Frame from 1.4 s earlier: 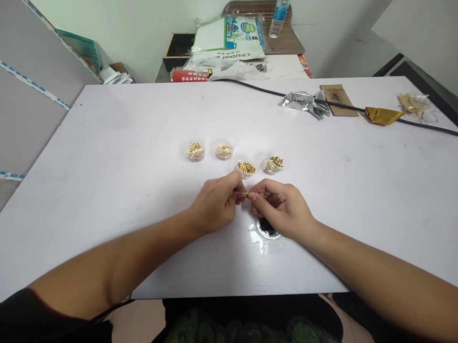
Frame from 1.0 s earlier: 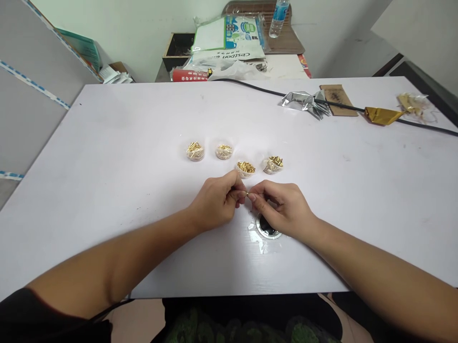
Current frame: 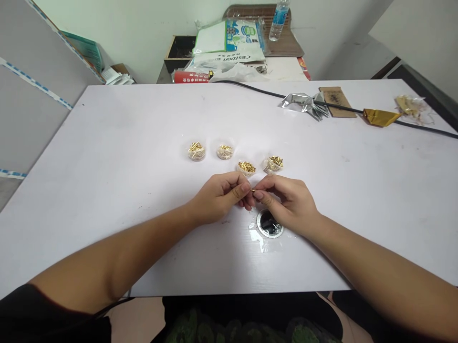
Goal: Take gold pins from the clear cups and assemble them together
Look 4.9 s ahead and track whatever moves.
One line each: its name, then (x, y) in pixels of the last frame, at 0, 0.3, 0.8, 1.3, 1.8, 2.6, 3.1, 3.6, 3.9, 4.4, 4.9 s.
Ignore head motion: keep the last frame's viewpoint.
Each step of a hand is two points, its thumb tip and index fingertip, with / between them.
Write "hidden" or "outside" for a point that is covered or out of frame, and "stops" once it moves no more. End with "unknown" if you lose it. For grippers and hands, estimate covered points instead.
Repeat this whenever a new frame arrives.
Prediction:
left hand: (255, 184)/(248, 198) (255, 186)/(250, 191) (252, 191)/(247, 193) (251, 194)/(244, 196) (251, 193)/(246, 196) (249, 196)/(247, 197) (248, 196)/(246, 199) (246, 197)/(246, 199) (248, 195)/(246, 197) (249, 194)/(247, 194) (252, 192)/(248, 194)
right hand: (256, 194)/(257, 197) (258, 190)/(257, 191) (257, 191)/(258, 194) (256, 193)/(259, 198) (260, 191)/(257, 197) (260, 190)/(258, 198) (259, 192)/(258, 199) (260, 191)/(258, 199) (257, 190)/(257, 197) (256, 189)/(256, 194) (258, 179)/(264, 202)

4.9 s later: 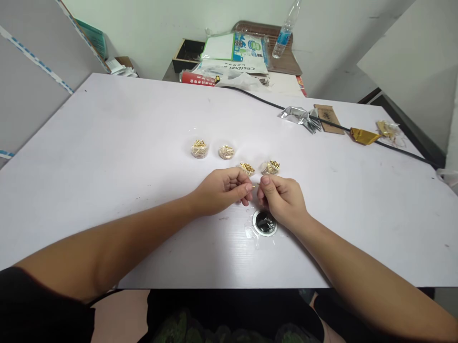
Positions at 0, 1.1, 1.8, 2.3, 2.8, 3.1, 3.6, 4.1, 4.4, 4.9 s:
small gold pin assembly: (255, 185) (258, 197) (257, 196) (256, 194) stops
left hand: (252, 189)/(247, 191) (262, 197)/(251, 204) (258, 201)/(249, 201) (253, 198)/(248, 200) (252, 195)/(249, 198) (251, 194)/(250, 198) (250, 192)/(251, 199) (250, 192)/(250, 199) (252, 193)/(252, 199) (253, 195)/(253, 199)
right hand: (259, 177)/(261, 200) (256, 182)/(270, 212) (255, 183)/(263, 212) (252, 180)/(267, 207) (254, 178)/(268, 204) stops

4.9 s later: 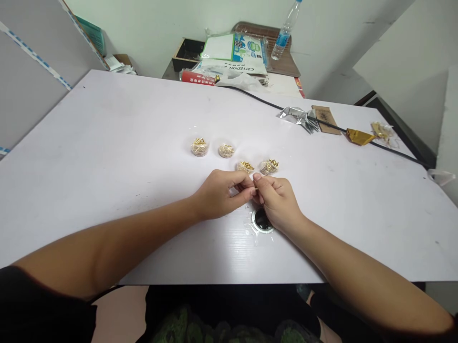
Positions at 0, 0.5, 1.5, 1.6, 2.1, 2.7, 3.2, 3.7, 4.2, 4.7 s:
left hand: (252, 192)/(252, 197) (253, 192)/(253, 196) (251, 189)/(249, 194) (250, 189)/(250, 194) (249, 186)/(248, 188) (248, 182)/(245, 184) (246, 180)/(245, 183) (247, 183)/(247, 185) (247, 185)/(246, 188) (246, 186)/(245, 190)
right hand: (254, 172)/(265, 200) (255, 173)/(265, 201) (253, 172)/(263, 200) (253, 172)/(263, 200) (263, 171)/(264, 196) (254, 181)/(254, 189) (253, 185)/(253, 189) (255, 185)/(252, 188) (257, 187)/(256, 191) (257, 186)/(258, 193)

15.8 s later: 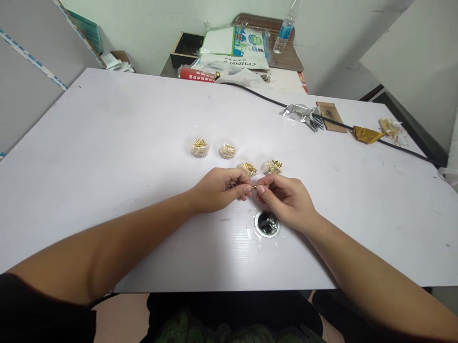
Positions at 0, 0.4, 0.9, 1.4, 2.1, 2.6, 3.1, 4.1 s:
small gold pin assembly: (255, 187) (255, 185) (254, 186) (255, 187) (254, 188) (255, 191) (260, 192) (249, 174)
left hand: (251, 189)/(248, 192) (252, 188)/(249, 190) (251, 187)/(246, 192) (250, 189)/(247, 193) (250, 190)/(246, 194) (250, 193)/(246, 196) (251, 192)/(248, 197) (247, 169)/(237, 187)
right hand: (257, 189)/(258, 194) (257, 189)/(256, 189) (255, 192)/(255, 190) (255, 193)/(254, 190) (256, 190)/(256, 192) (257, 189)/(262, 197) (262, 180)/(269, 208) (254, 166)/(258, 195)

